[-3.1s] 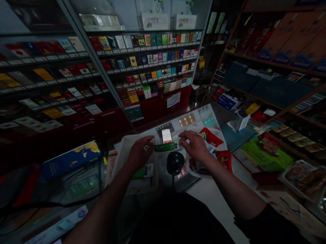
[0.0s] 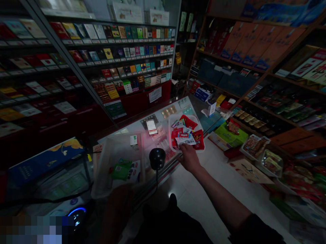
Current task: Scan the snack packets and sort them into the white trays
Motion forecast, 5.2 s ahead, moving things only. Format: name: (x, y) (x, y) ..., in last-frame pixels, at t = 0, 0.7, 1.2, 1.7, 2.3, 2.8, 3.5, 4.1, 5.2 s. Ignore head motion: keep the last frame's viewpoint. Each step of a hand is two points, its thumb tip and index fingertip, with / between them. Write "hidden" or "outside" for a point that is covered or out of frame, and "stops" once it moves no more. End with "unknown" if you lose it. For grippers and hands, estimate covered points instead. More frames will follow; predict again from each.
white tray of red snack packets: (186, 134) (187, 142) stops
small red snack stick with blue ends: hidden hidden hidden (177, 143) (173, 143) (161, 141) (154, 142) stops
left hand: (133, 191)/(134, 185) (158, 190)/(160, 186) (173, 170)/(174, 170) (173, 148)/(175, 147) (169, 141)/(168, 142) (156, 140)/(153, 137) (146, 140)/(148, 135) (146, 141)/(150, 138) (150, 138)/(152, 137)
right hand: (178, 158)/(177, 146) (191, 162)/(186, 161) (191, 160)/(189, 156) (189, 147)/(187, 146) (180, 145)/(177, 143) (171, 143)/(169, 137) (164, 142)/(158, 137) (164, 144)/(159, 140) (164, 145)/(160, 142)

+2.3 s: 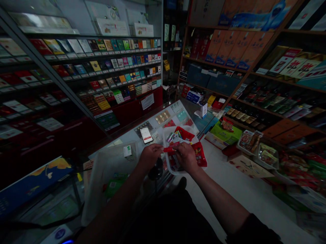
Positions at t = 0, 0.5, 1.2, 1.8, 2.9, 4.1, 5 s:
small red snack stick with blue ends: (169, 149) (155, 150) (148, 151) (149, 153) (150, 150) (140, 150) (112, 194)
left hand: (164, 148)/(163, 149) (150, 148)/(148, 146) (141, 150)/(143, 144) (141, 151)/(145, 147) (145, 147)/(147, 145) (134, 147)/(136, 144) (109, 182)/(112, 177)
right hand: (177, 151)/(173, 149) (166, 150)/(165, 144) (160, 149)/(153, 145) (160, 152)/(154, 148) (160, 152)/(156, 150) (152, 149)/(148, 146) (122, 193)/(123, 193)

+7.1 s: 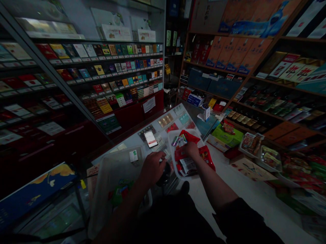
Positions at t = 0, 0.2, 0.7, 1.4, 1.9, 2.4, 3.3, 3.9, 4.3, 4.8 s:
red and white spicy slice packet: (180, 150) (182, 143) (178, 137) (165, 139) (160, 143) (159, 147) (138, 149) (122, 190) (123, 193) (124, 180)
left hand: (164, 160)/(167, 158) (166, 159)/(169, 157) (168, 147)/(164, 141) (159, 145)/(155, 141) (151, 147)/(152, 142) (149, 151)/(150, 145) (127, 158)/(125, 153) (109, 197)/(109, 191) (112, 200)/(112, 198) (117, 191)/(115, 190)
right hand: (184, 147)/(185, 148) (186, 146)/(187, 147) (186, 142)/(188, 144) (174, 147)/(173, 143) (171, 151)/(168, 149) (168, 154)/(167, 154) (154, 158)/(150, 156) (132, 196)/(133, 195) (131, 202)/(131, 199) (132, 205)/(134, 203)

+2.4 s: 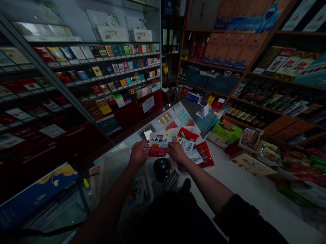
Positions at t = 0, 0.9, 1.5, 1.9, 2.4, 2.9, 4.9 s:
red and white spicy slice packet: (158, 144) (138, 147) (124, 187) (125, 190) (125, 178) (124, 174) (124, 174)
long white packet with black lettering: hidden (186, 150) (186, 150) (186, 150) (186, 150) (186, 150) (184, 139)
left hand: (149, 148)/(150, 142) (127, 155)/(125, 151) (112, 193)/(112, 188) (114, 196)/(115, 195) (119, 187)/(117, 187) (139, 178)/(137, 174) (183, 140)/(180, 139)
right hand: (168, 151)/(167, 151) (153, 154)/(150, 152) (133, 191)/(134, 191) (133, 198)/(133, 195) (134, 200)/(135, 198) (151, 190)/(149, 186) (195, 142)/(193, 141)

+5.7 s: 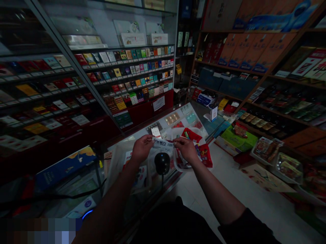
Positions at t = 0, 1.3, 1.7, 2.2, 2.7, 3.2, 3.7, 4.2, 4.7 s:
long white packet with black lettering: (163, 144) (158, 148) (159, 148) (159, 146) (149, 146) (131, 161) (130, 172) (131, 173) (127, 167)
left hand: (156, 141)/(155, 138) (147, 147)/(151, 142) (148, 147)/(151, 143) (147, 146)/(151, 140) (134, 148)/(137, 143) (114, 165)/(118, 163) (113, 176)/(118, 174) (116, 177)/(123, 171) (145, 161)/(148, 156)
right hand: (175, 143)/(173, 141) (169, 148)/(165, 145) (169, 148)/(165, 145) (169, 144)/(166, 141) (160, 143)/(156, 140) (142, 160)/(138, 160) (136, 177)/(136, 175) (138, 180)/(137, 179) (155, 166)/(155, 167)

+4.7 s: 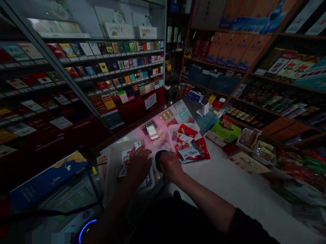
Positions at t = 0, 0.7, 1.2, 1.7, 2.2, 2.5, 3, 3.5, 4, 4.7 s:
small white snack packet: (184, 139) (185, 137) (184, 138) (183, 133) (169, 134) (162, 137) (162, 140) (162, 140) (155, 137) (125, 158)
right hand: (160, 164)/(159, 165) (192, 140)/(192, 137) (188, 142)/(190, 139) (191, 135)/(187, 133) (178, 140)/(173, 135) (170, 143)/(166, 138) (169, 145)/(165, 141) (169, 145)/(165, 141) (162, 144)/(158, 138) (129, 171)/(126, 162)

